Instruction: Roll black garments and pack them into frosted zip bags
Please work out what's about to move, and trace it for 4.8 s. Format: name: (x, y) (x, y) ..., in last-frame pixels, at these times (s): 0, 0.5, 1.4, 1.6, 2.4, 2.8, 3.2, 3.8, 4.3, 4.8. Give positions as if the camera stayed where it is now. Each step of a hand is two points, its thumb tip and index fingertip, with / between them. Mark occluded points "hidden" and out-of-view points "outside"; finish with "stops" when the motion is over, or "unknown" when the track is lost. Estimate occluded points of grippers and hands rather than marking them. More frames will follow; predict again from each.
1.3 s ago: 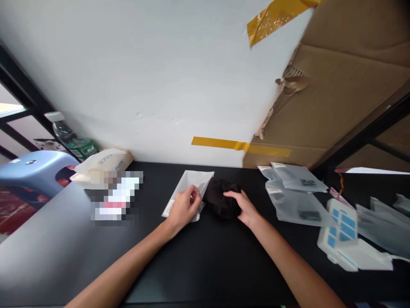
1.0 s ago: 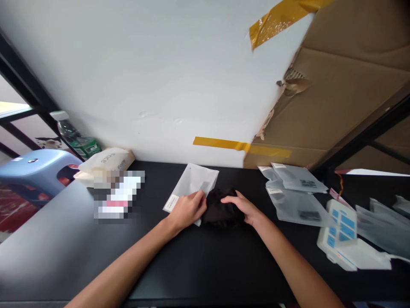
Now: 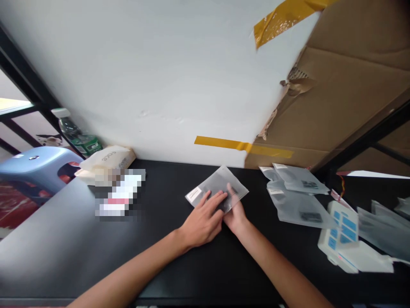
frosted zip bag with white label: (217, 192) (208, 190) (202, 188) (205, 189) (202, 188) (203, 189) (204, 187) (213, 192) (305, 165) (301, 172)
black garment: (220, 199) (213, 192) (204, 188) (207, 189) (204, 187) (205, 187) (206, 185) (216, 192) (305, 167) hidden
left hand: (218, 220)/(221, 220) (212, 209)/(215, 210) (211, 209)/(222, 196) (212, 214)/(225, 201) (211, 213)/(221, 196) (209, 209)/(215, 201) (210, 207)/(216, 205) (209, 212)/(217, 214) (214, 209)/(218, 209) (218, 216)/(221, 219)
right hand: (226, 183)/(219, 191) (216, 196)/(217, 195) (219, 201)/(214, 195) (220, 200)/(215, 196) (214, 208)/(210, 205) (211, 213)/(208, 212) (215, 208)/(212, 207) (239, 186)/(233, 183) (303, 177)/(297, 160) (292, 207)/(293, 198)

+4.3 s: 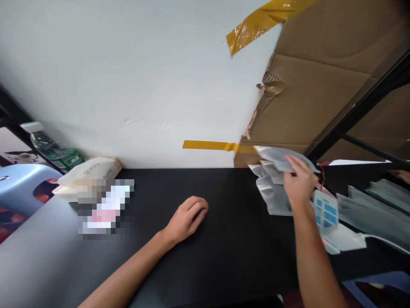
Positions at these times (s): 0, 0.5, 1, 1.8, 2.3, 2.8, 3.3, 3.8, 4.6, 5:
frosted zip bag with white label: (279, 198) (279, 198) (281, 202) (201, 185) (199, 178) (198, 182) (189, 184) (201, 180) (192, 193) (198, 206)
black garment: hidden hidden hidden (205, 186) (199, 179) (197, 183) (190, 188) (202, 180) (195, 189) (201, 200)
left hand: (205, 212)/(209, 210) (210, 218)/(213, 221) (209, 219)/(214, 221) (187, 193)/(184, 199) (181, 188)/(178, 195) (188, 193)/(185, 190) (196, 201)/(197, 200) (182, 192)/(182, 187) (205, 204)/(199, 213) (204, 208)/(202, 213)
right hand: (286, 171)/(279, 156) (279, 200)/(280, 192) (271, 213)/(267, 211) (211, 198)/(213, 195) (224, 188)/(220, 189) (220, 191)/(218, 196) (213, 198)/(211, 203) (231, 183)/(227, 186) (211, 196)/(210, 185) (207, 198)/(210, 201)

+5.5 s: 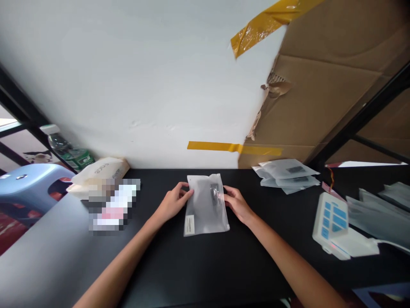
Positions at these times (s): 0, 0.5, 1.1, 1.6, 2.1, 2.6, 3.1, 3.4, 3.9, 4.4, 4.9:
frosted zip bag with white label: (206, 204) (166, 176) (196, 234) (215, 219) (271, 207) (278, 212) stops
black garment: (207, 198) (213, 183) (207, 184) (207, 184) (208, 194) (204, 192) (204, 197) (203, 197) (196, 191) (203, 197) (207, 196)
left hand: (194, 193)/(192, 190) (151, 167)/(150, 169) (198, 203)/(196, 212) (197, 199)/(189, 210) (205, 207)/(202, 196) (196, 205)/(199, 192) (208, 208)/(208, 188) (199, 194)/(201, 191) (186, 185)/(184, 185) (191, 192)/(190, 180) (184, 188)/(181, 174)
right hand: (217, 195)/(214, 194) (223, 188)/(226, 190) (216, 197)/(213, 201) (231, 186)/(229, 192) (277, 181)/(278, 180) (252, 192)/(261, 198) (210, 210)/(209, 209) (208, 211)/(205, 200) (207, 213)/(205, 206) (218, 211)/(216, 207) (230, 197)/(229, 187)

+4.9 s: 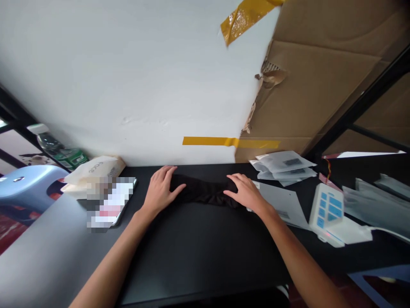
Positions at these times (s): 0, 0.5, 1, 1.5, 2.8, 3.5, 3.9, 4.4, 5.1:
black garment: (202, 191) (203, 200) (202, 207) (201, 204) (202, 212) (190, 201) (208, 193) (210, 193) (213, 189)
left hand: (180, 184)/(176, 170) (176, 185)/(175, 193) (175, 183)/(178, 181) (199, 211)/(202, 190) (183, 236)/(188, 232) (174, 197)/(162, 193) (176, 180)/(177, 186) (195, 194)/(188, 199) (221, 199)/(216, 186)
right hand: (226, 191)/(226, 181) (230, 197)/(232, 198) (237, 178)/(234, 177) (207, 211)/(203, 192) (246, 227)/(240, 231) (191, 203)/(191, 185) (182, 218)/(186, 198) (186, 217)/(188, 195) (205, 211)/(203, 186)

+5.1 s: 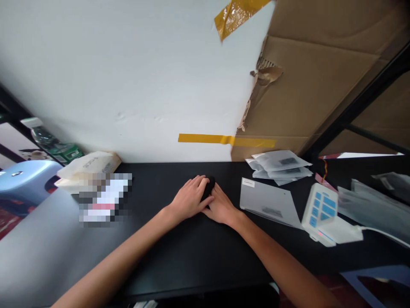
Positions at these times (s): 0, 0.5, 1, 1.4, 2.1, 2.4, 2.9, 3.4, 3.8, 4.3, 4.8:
frosted zip bag with white label: (269, 203) (273, 202) (231, 195) (215, 201) (188, 190) (181, 188) (186, 190) (198, 192) (215, 187) (215, 182) (202, 193)
black garment: (206, 187) (204, 190) (174, 171) (198, 180) (209, 198) (208, 193) (206, 208) (208, 202) (218, 192) (214, 187) (203, 194)
left hand: (214, 196)/(210, 184) (204, 204)/(206, 185) (167, 170)/(170, 172) (192, 196)/(196, 183) (197, 210)/(195, 210) (191, 197)/(190, 201) (198, 203)/(196, 207) (206, 217)/(209, 219) (210, 218)/(215, 217) (200, 203)/(200, 202) (211, 219)/(212, 217)
right hand: (197, 208)/(197, 183) (226, 182)/(231, 168) (192, 187)/(191, 177) (196, 176)/(192, 171) (206, 196)/(206, 187) (205, 188)/(208, 180) (200, 201)/(203, 192) (202, 188)/(203, 196) (221, 177)/(216, 181) (223, 173)/(218, 176) (206, 182)/(207, 188)

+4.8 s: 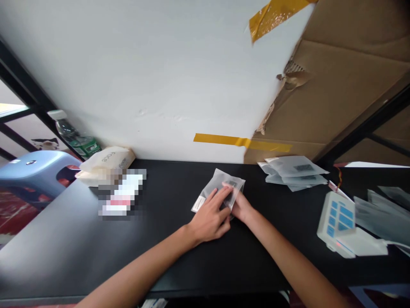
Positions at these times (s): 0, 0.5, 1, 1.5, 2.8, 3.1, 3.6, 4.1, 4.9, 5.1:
frosted zip bag with white label: (219, 193) (212, 191) (213, 187) (210, 181) (212, 178) (217, 180) (215, 186) (266, 199) (293, 200) (293, 200)
black garment: (220, 194) (216, 190) (217, 186) (213, 181) (215, 178) (219, 181) (219, 186) (268, 199) (294, 200) (294, 200)
left hand: (228, 220)/(229, 218) (223, 212)/(227, 212) (224, 212)/(226, 210) (213, 203)/(223, 195) (212, 196)/(216, 196) (209, 195)/(218, 193) (211, 198)/(219, 199) (216, 195)/(217, 194) (218, 199)/(218, 202) (218, 198)/(219, 195)
right hand: (224, 183)/(224, 189) (218, 196)/(222, 203) (222, 197)/(223, 199) (217, 209)/(211, 204) (220, 195)/(217, 195) (232, 184)/(228, 184) (223, 197)/(219, 184) (275, 212)/(259, 202) (297, 176)/(294, 169) (275, 170)/(270, 169)

